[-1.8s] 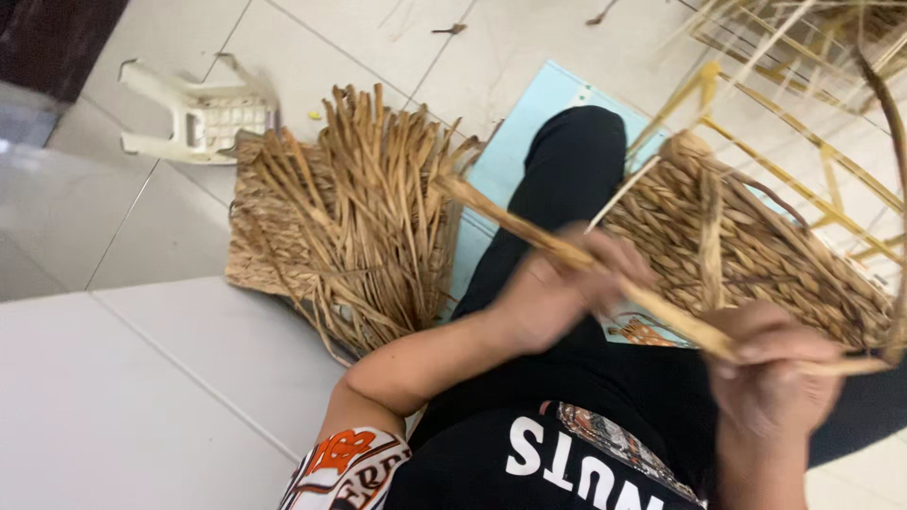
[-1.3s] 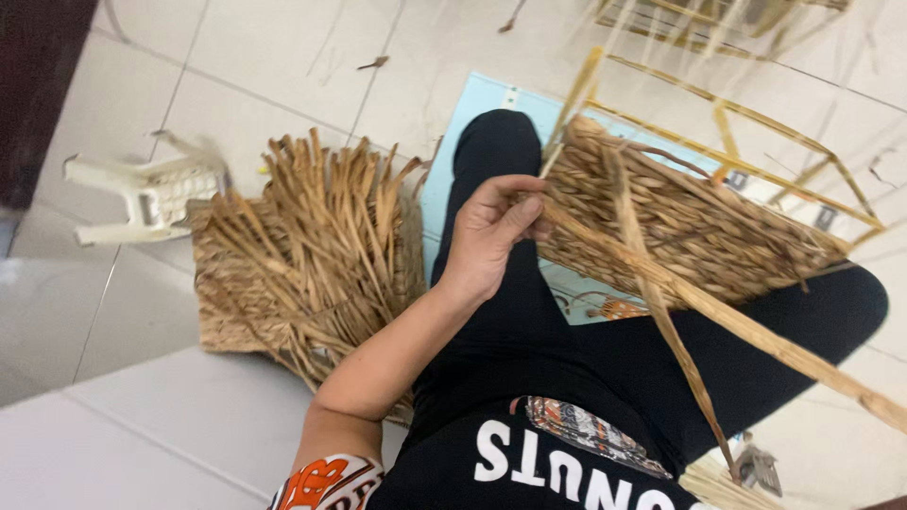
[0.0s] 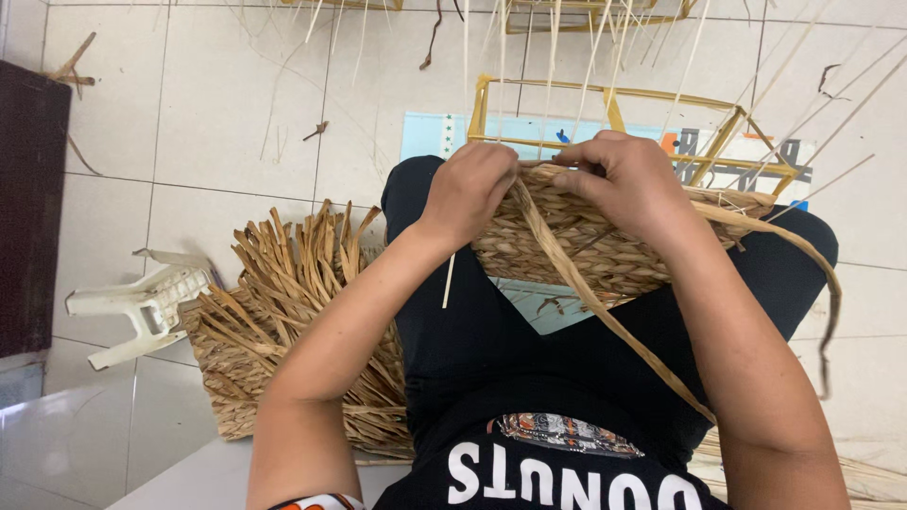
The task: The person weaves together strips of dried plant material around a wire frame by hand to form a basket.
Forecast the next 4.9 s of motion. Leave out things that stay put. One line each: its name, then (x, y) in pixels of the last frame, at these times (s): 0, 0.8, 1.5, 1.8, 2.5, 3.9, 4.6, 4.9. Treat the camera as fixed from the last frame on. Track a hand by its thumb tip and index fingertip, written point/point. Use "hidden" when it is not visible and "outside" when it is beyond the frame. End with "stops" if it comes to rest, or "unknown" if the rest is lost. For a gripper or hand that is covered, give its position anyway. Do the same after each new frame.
long dried plant strip: (720, 215) (721, 222) (739, 266) (706, 339) (765, 270) (785, 155) (776, 253) (791, 251)
tapered dried plant strip: (595, 305) (560, 226) (615, 142) (677, 213) (644, 276) (727, 331) (624, 233) (619, 222)
left hand: (510, 173)/(507, 166) (528, 163)/(533, 156) (531, 168)/(531, 155) (548, 153)/(544, 145) (548, 151)/(536, 149) (570, 157)/(573, 149) (570, 158)/(562, 155) (574, 170)/(582, 163)
right hand: (557, 180)/(563, 159) (559, 234)/(581, 234) (549, 138)/(545, 132) (595, 213)/(565, 196) (628, 216)/(646, 218) (611, 196)/(583, 190) (643, 208)/(664, 208) (636, 205)/(640, 195)

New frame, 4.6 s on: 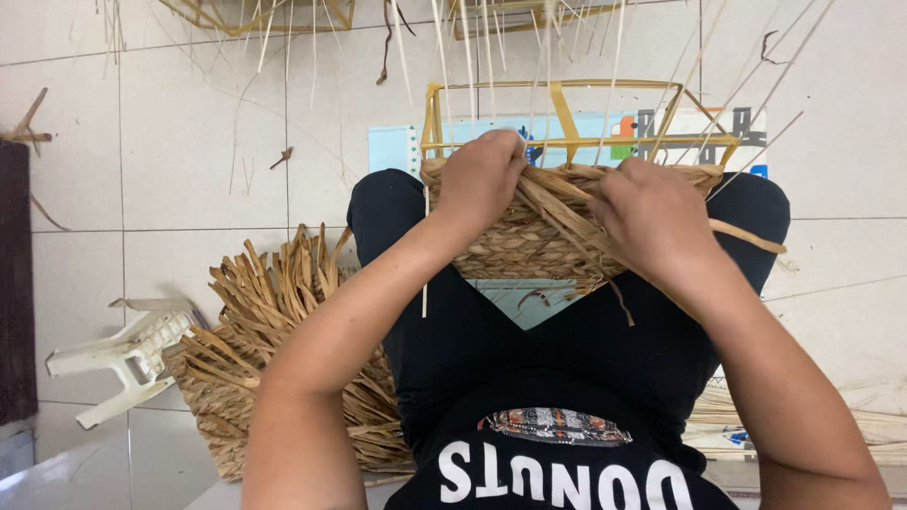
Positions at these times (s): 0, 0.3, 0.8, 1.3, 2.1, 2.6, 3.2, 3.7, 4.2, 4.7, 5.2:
long dried plant strip: (723, 228) (739, 221) (738, 215) (754, 213) (644, 262) (729, 242) (772, 227) (774, 123) (693, 260) (681, 251) (681, 251)
tapered dried plant strip: (574, 227) (565, 218) (552, 206) (694, 151) (730, 194) (580, 219) (733, 246) (701, 274) (615, 302) hidden hidden
left hand: (522, 160)/(514, 157) (526, 171)/(532, 164) (528, 183)/(538, 171) (543, 164)/(538, 159) (556, 164)/(550, 153) (553, 158)/(550, 158) (556, 172)/(552, 152) (564, 165)/(561, 155) (555, 172)/(558, 160) (541, 157)/(535, 160) (537, 170)/(538, 174)
right hand: (596, 200)/(616, 197) (587, 197)/(590, 187) (543, 230)/(572, 214) (591, 182)/(594, 182) (624, 213)/(625, 189) (596, 189)/(602, 181) (601, 194)/(601, 188) (583, 200)/(593, 196) (569, 182)/(575, 174) (550, 189)/(554, 171) (550, 187)/(567, 176)

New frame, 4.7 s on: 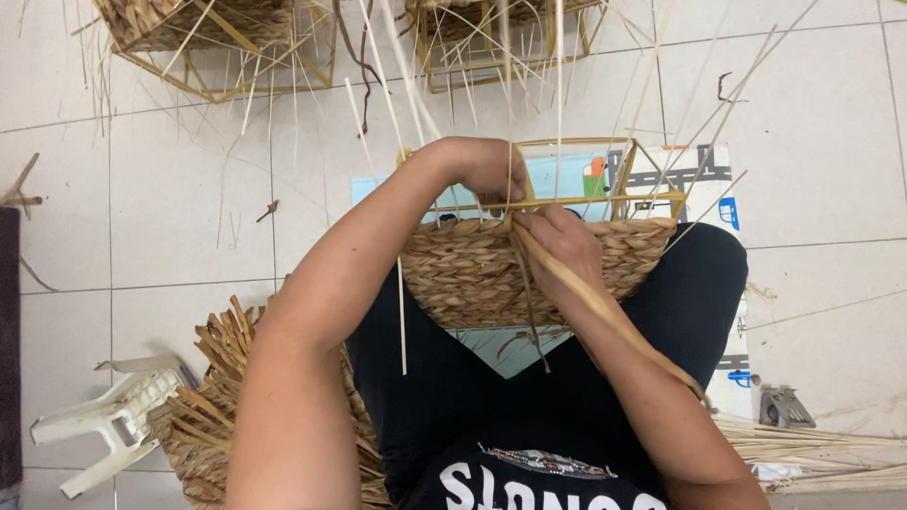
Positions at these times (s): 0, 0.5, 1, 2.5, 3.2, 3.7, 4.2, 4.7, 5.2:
long dried plant strip: (609, 315) (609, 315) (609, 315) (609, 315) (609, 315) (609, 315) (609, 315) (599, 324) (620, 354)
tapered dried plant strip: hidden hidden hidden hidden hidden (559, 198) (610, 210) (681, 216) (603, 370)
left hand: (510, 199)/(506, 202) (507, 212)/(510, 215) (504, 213)/(515, 209) (458, 188)/(458, 180) (506, 213)/(515, 218) (432, 161)/(434, 144) (521, 218)/(524, 208) (510, 215)/(518, 199) (511, 207)/(511, 197)
right hand: (515, 233)/(517, 217) (514, 232)/(530, 221) (522, 229)/(527, 218) (546, 224)/(550, 213) (548, 226)/(551, 224) (587, 258)/(588, 259) (634, 225)/(623, 225) (738, 231)/(730, 250) outside

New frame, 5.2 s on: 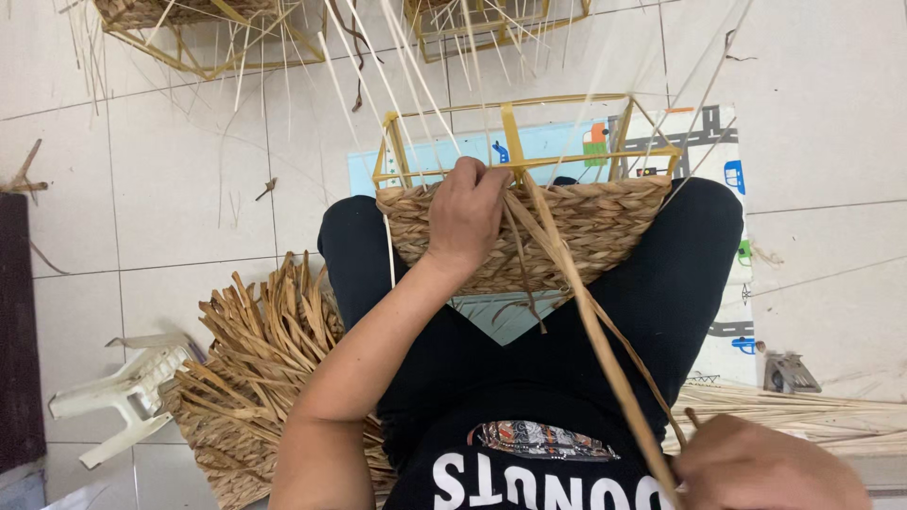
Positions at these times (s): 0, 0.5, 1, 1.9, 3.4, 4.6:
partly woven wire-frame basket: (524, 217) (532, 206) (530, 209) (521, 215) (484, 212) (486, 214)
long dried plant strip: (616, 333) (620, 320) (620, 320) (656, 262) hidden hidden
tapered dried plant strip: (602, 347) (654, 246) (673, 212) (709, 231) hidden hidden
left hand: (504, 181)/(504, 170) (606, 238)/(621, 221) (501, 179)/(507, 170) (538, 199)/(540, 181) (501, 169)/(489, 163) (510, 175)/(507, 168)
right hand: outside (744, 237)/(757, 224) (625, 198)/(629, 193) (580, 163)/(579, 160) (563, 189)/(569, 195) (564, 171)/(550, 196)

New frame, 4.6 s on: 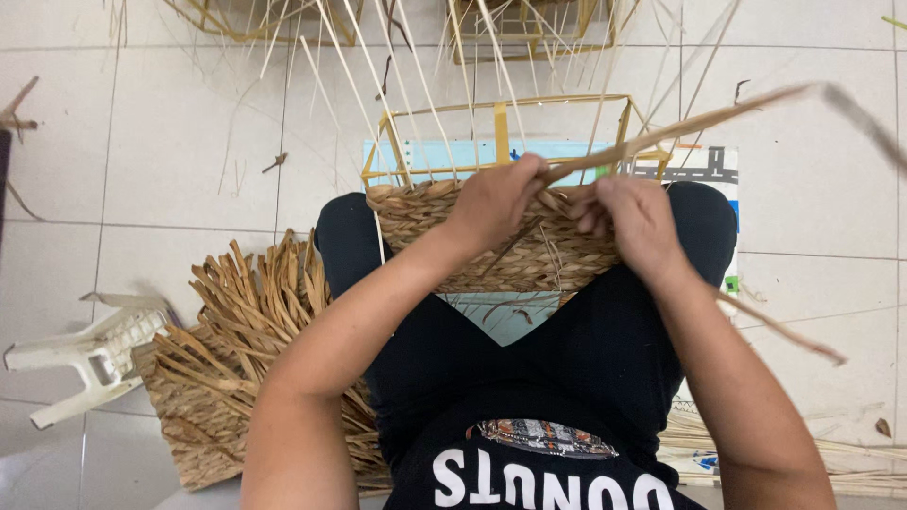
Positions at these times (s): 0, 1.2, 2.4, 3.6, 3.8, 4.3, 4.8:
left hand: (541, 181)/(540, 174) (569, 186)/(570, 182) (567, 192)/(574, 182) (585, 187)/(586, 181) (587, 177)/(590, 176) (595, 175)/(589, 172) (587, 176)/(582, 169)
right hand: (591, 185)/(574, 208) (604, 223)/(602, 216) (587, 182)/(578, 153) (620, 216)/(627, 221) (654, 179)/(650, 174) (591, 228)/(595, 223) (658, 180)/(618, 194)

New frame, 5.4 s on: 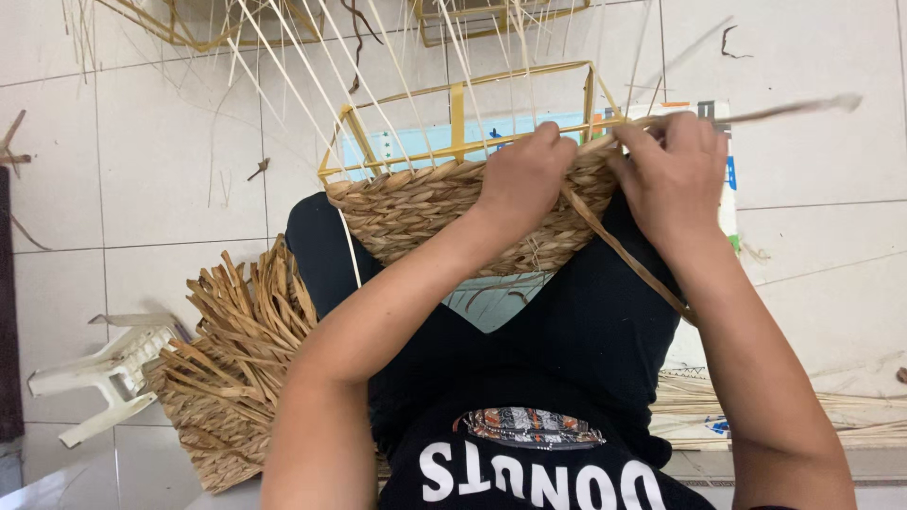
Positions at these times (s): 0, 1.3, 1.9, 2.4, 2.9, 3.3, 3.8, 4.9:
partly woven wire-frame basket: (471, 197) (466, 198) (471, 193) (487, 188) (494, 181) (492, 185) (503, 180) (489, 184)
straight dried plant strip: hidden hidden hidden hidden hidden hidden (304, 351) (419, 266)
left hand: (559, 163)/(561, 160) (560, 167)/(572, 152) (576, 155)/(580, 148) (570, 163)/(558, 147) (245, 304)/(252, 300) (296, 308)/(290, 312) (279, 317)/(278, 323) (224, 303)/(232, 286)
right hand: (620, 148)/(628, 132) (581, 136)/(594, 112) (646, 166)/(646, 131) (630, 153)/(648, 160) (590, 211)/(600, 211) (571, 243)/(576, 236) (608, 257)/(607, 241) (594, 248)/(586, 241)

